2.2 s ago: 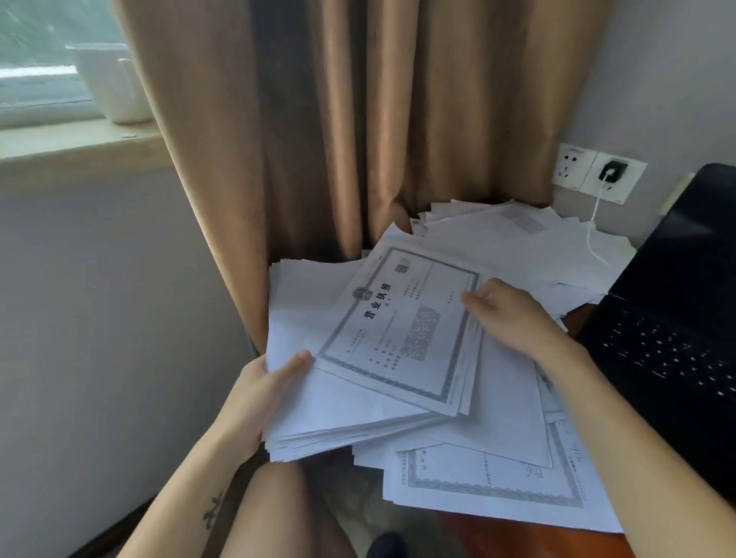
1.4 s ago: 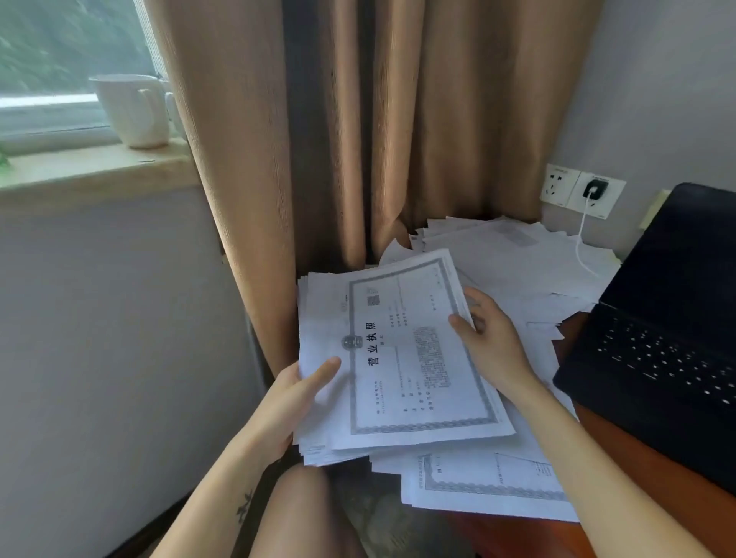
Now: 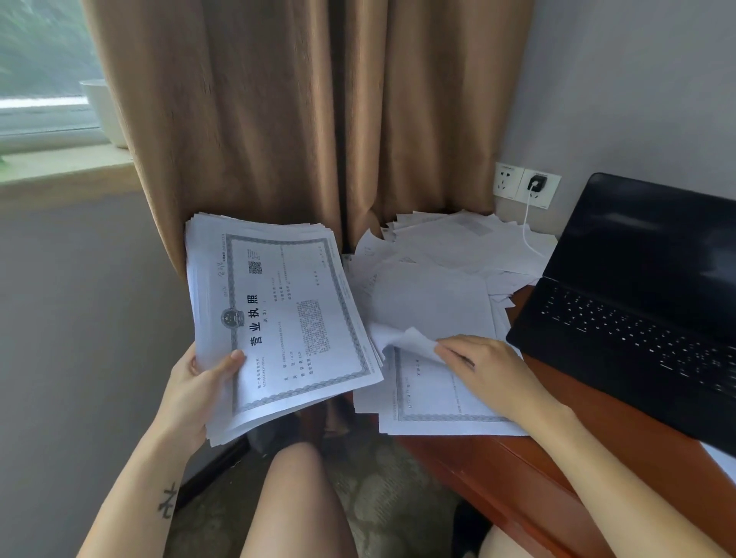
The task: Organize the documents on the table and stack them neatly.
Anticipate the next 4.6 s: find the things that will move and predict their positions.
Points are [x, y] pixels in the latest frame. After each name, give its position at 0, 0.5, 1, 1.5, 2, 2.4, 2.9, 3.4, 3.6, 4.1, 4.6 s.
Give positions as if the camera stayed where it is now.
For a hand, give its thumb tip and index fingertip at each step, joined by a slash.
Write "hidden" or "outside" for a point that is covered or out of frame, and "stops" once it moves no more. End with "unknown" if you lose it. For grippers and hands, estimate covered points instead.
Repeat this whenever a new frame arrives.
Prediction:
thick stack of white papers: [279, 324] [284, 327] [299, 333] [348, 367] [356, 354] [348, 346] [261, 332] [255, 335] [258, 336] [273, 331] [323, 337]
business license sheets: [287, 320] [295, 324] [308, 331] [363, 384] hidden hidden hidden hidden hidden hidden hidden
blank white sheets: [428, 308] [429, 312] [443, 295] [362, 299] [356, 344] [348, 342] [264, 328] [258, 332] [261, 333] [276, 329] [327, 348]
printed text form sheets: hidden hidden [435, 298] [435, 298] [435, 298] [435, 298] [395, 294] [398, 287] [392, 293] [407, 257] [339, 253]
left hand: [245, 352]/[238, 337] [249, 356]/[242, 342] [260, 362]/[255, 346] [308, 347]/[317, 351] [315, 343]/[324, 350] [310, 371]/[310, 349] [227, 362]/[222, 342] [220, 369]/[217, 350] [224, 370]/[220, 350] [236, 363]/[234, 343] [287, 346]/[284, 328]
right hand: [441, 351]/[435, 351] [452, 332]/[442, 341] [475, 306]/[485, 335] [393, 344]/[388, 356] [418, 348]/[422, 322] [407, 336]/[411, 314] [375, 346]/[388, 305] [386, 316]/[392, 310] [379, 336]/[394, 305] [438, 269]/[440, 290] [404, 307]/[383, 295]

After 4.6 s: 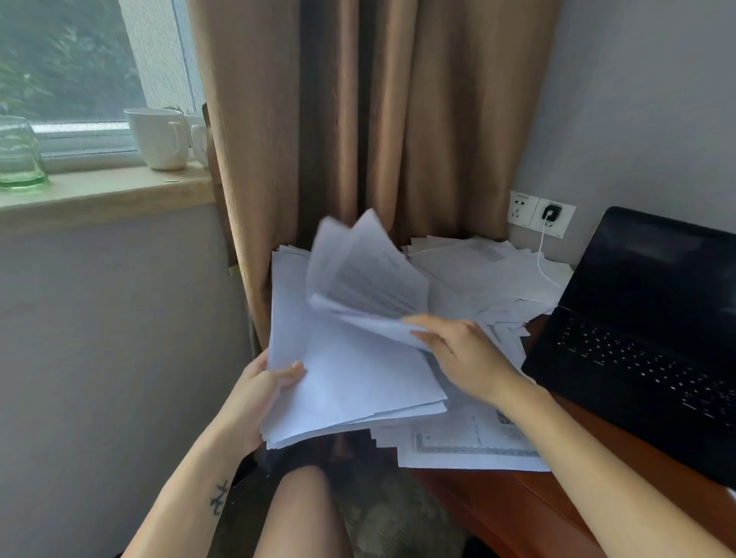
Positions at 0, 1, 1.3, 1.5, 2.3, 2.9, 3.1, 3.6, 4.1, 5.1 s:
thick stack of white papers: [339, 359] [356, 364] [354, 369] [358, 374] [355, 378] [354, 374] [339, 358] [290, 345] [288, 349] [346, 371]
printed text form sheets: [366, 282] [361, 349] [363, 357] [371, 365] [378, 372] [363, 370] [350, 359] [296, 348] [295, 355] [350, 375]
sheets with dense printed table: [454, 335] [454, 335] [454, 335] [454, 335] [454, 335] [454, 335] [454, 335] [425, 344] [421, 358] [412, 327]
left hand: [304, 367]/[301, 349] [302, 362]/[317, 364] [315, 383]/[319, 373] [329, 399]/[326, 376] [311, 370]/[320, 370] [318, 384]/[320, 363] [294, 381]/[294, 357] [247, 374]/[244, 349] [246, 378]/[244, 351] [310, 392]/[308, 369]
right hand: [421, 333]/[401, 320] [418, 355]/[401, 338] [432, 365]/[428, 341] [425, 368]/[430, 345] [452, 355]/[442, 353] [436, 361]/[427, 359] [426, 370]/[425, 348] [440, 363]/[438, 356] [420, 413]/[423, 357] [434, 306]/[426, 309]

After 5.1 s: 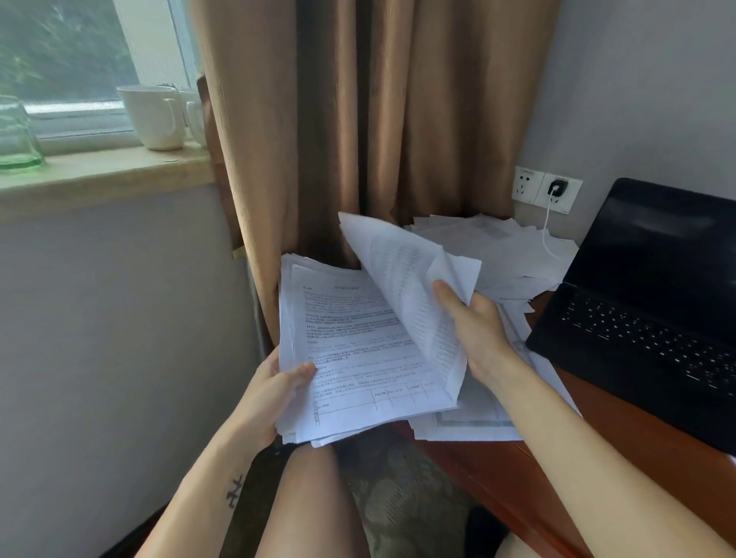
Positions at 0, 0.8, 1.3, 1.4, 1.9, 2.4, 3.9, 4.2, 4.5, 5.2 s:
thick stack of white papers: [351, 349] [356, 352] [349, 363] [350, 364] [354, 358] [352, 357] [295, 342] [305, 344] [316, 342] [368, 263]
printed text form sheets: [354, 349] [361, 352] [332, 398] [330, 399] hidden hidden hidden hidden hidden hidden
sheets with dense printed table: [416, 293] [454, 261] [385, 344] [386, 344] [352, 350] [352, 355] [286, 358] [295, 364] [302, 368] [368, 247]
business license sheets: [483, 408] [483, 408] [483, 408] [483, 408] [483, 408] [483, 408] [458, 360] [474, 343] [464, 325] [557, 151]
left hand: [316, 369]/[312, 347] [314, 372]/[312, 353] [315, 355]/[316, 349] [320, 354]/[317, 350] [316, 352]/[318, 352] [311, 375]/[312, 345] [251, 367]/[250, 334] [259, 370]/[259, 335] [270, 367]/[269, 334] [322, 287]/[322, 254]
right hand: [438, 282]/[430, 285] [494, 273]/[487, 268] [450, 322]/[443, 317] [466, 301]/[456, 304] [435, 333]/[429, 333] [435, 352]/[426, 334] [465, 345]/[468, 361] [486, 316]/[487, 342] [498, 267]/[491, 300] [590, 133]/[564, 170]

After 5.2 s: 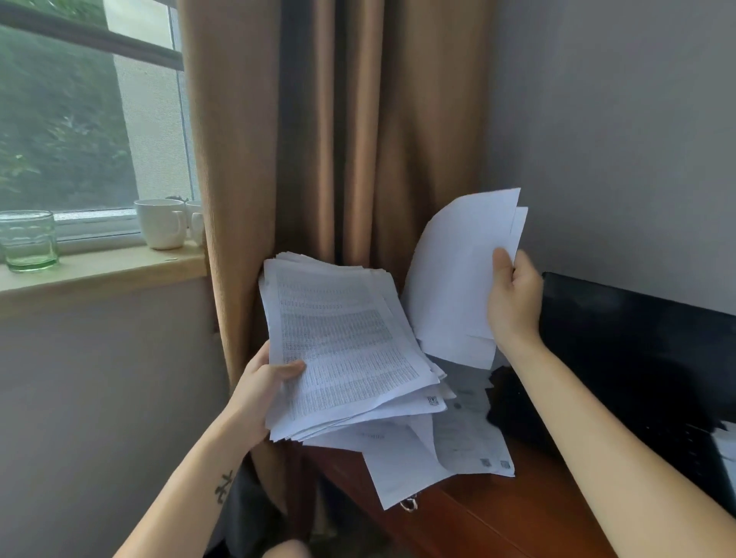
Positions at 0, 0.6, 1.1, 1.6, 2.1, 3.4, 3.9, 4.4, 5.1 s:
thick stack of white papers: [343, 347] [384, 376] [392, 401] [390, 401] [389, 403] [405, 318] [411, 328] [410, 326] [400, 336]
sheets with dense printed table: [339, 343] [370, 386] hidden hidden hidden hidden hidden hidden hidden
business license sheets: [462, 276] [420, 330] [418, 372] [410, 367] [413, 365] [418, 310] [425, 312] [426, 313] [409, 323]
left hand: [302, 370]/[303, 340] [349, 388]/[350, 365] [354, 391]/[354, 393] [359, 388]/[353, 386] [372, 388]/[356, 383] [380, 326]/[367, 310] [380, 295]/[367, 286] [378, 303]/[363, 293] [367, 359]/[360, 357]
right hand: [502, 249]/[491, 273] [423, 364]/[412, 351] [438, 387]/[433, 378] [435, 389]/[439, 376] [427, 397]/[434, 375] [449, 326]/[455, 316] [455, 305]/[461, 291] [451, 313]/[461, 293] [440, 309]/[442, 296]

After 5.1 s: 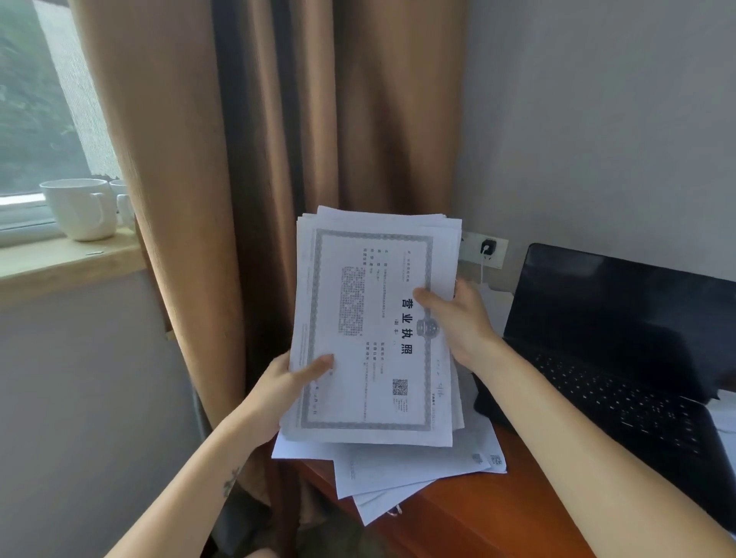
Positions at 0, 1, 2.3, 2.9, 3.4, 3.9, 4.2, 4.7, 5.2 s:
thick stack of white papers: [374, 328] [262, 412] [233, 423] [236, 424] [235, 432] [277, 412] [300, 436] [305, 441] [294, 431]
business license sheets: [370, 331] [262, 410] [235, 421] [239, 421] [237, 429] [277, 409] [294, 464] hidden hidden
printed text form sheets: [403, 466] [363, 449] [361, 444] [363, 452] [367, 450] [385, 391] [294, 427] [306, 442] [278, 436]
left hand: [335, 360]/[330, 354] [218, 450]/[217, 441] [186, 468]/[185, 456] [187, 474]/[187, 459] [186, 479]/[187, 465] [228, 458]/[228, 437] [263, 461]/[263, 446] [265, 449]/[267, 453] [255, 465]/[258, 450]
right hand: [418, 293]/[421, 278] [383, 467]/[378, 422] [393, 397]/[375, 387] [383, 494]/[375, 438] [409, 453]/[390, 426] [419, 369]/[413, 371] [361, 433]/[349, 422] [380, 414]/[385, 391] [388, 420]/[377, 405]

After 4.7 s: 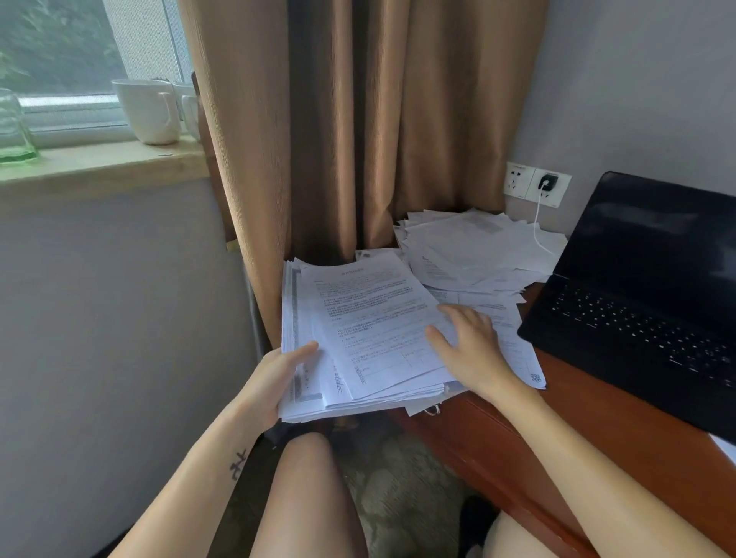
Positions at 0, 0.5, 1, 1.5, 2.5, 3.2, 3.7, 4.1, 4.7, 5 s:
thick stack of white papers: [357, 343] [346, 333] [276, 316] [263, 315] [358, 333] [368, 335] [366, 338] [358, 346] [362, 347] [366, 347]
printed text form sheets: [374, 324] [349, 320] [276, 304] [262, 303] [342, 339] [333, 354] [342, 357] hidden hidden hidden
printed text sheets: [443, 301] [443, 301] [399, 309] [391, 295] [378, 285] [398, 324] [401, 319] [363, 346] [361, 343] [367, 341]
left hand: [322, 344]/[321, 350] [312, 356]/[314, 346] [244, 346]/[242, 337] [228, 349]/[228, 336] [329, 336]/[330, 337] [326, 335]/[331, 341] [318, 340]/[325, 346] [291, 319]/[321, 335] [325, 345]/[324, 351] [320, 341]/[324, 355]
right hand: [428, 325]/[432, 308] [434, 333]/[424, 319] [394, 366]/[401, 313] [431, 298]/[433, 306] [400, 302]/[395, 318] [446, 380]/[434, 358] [483, 371]/[458, 355] [438, 397]/[416, 385] [433, 336]/[438, 322] [441, 338]/[439, 320]

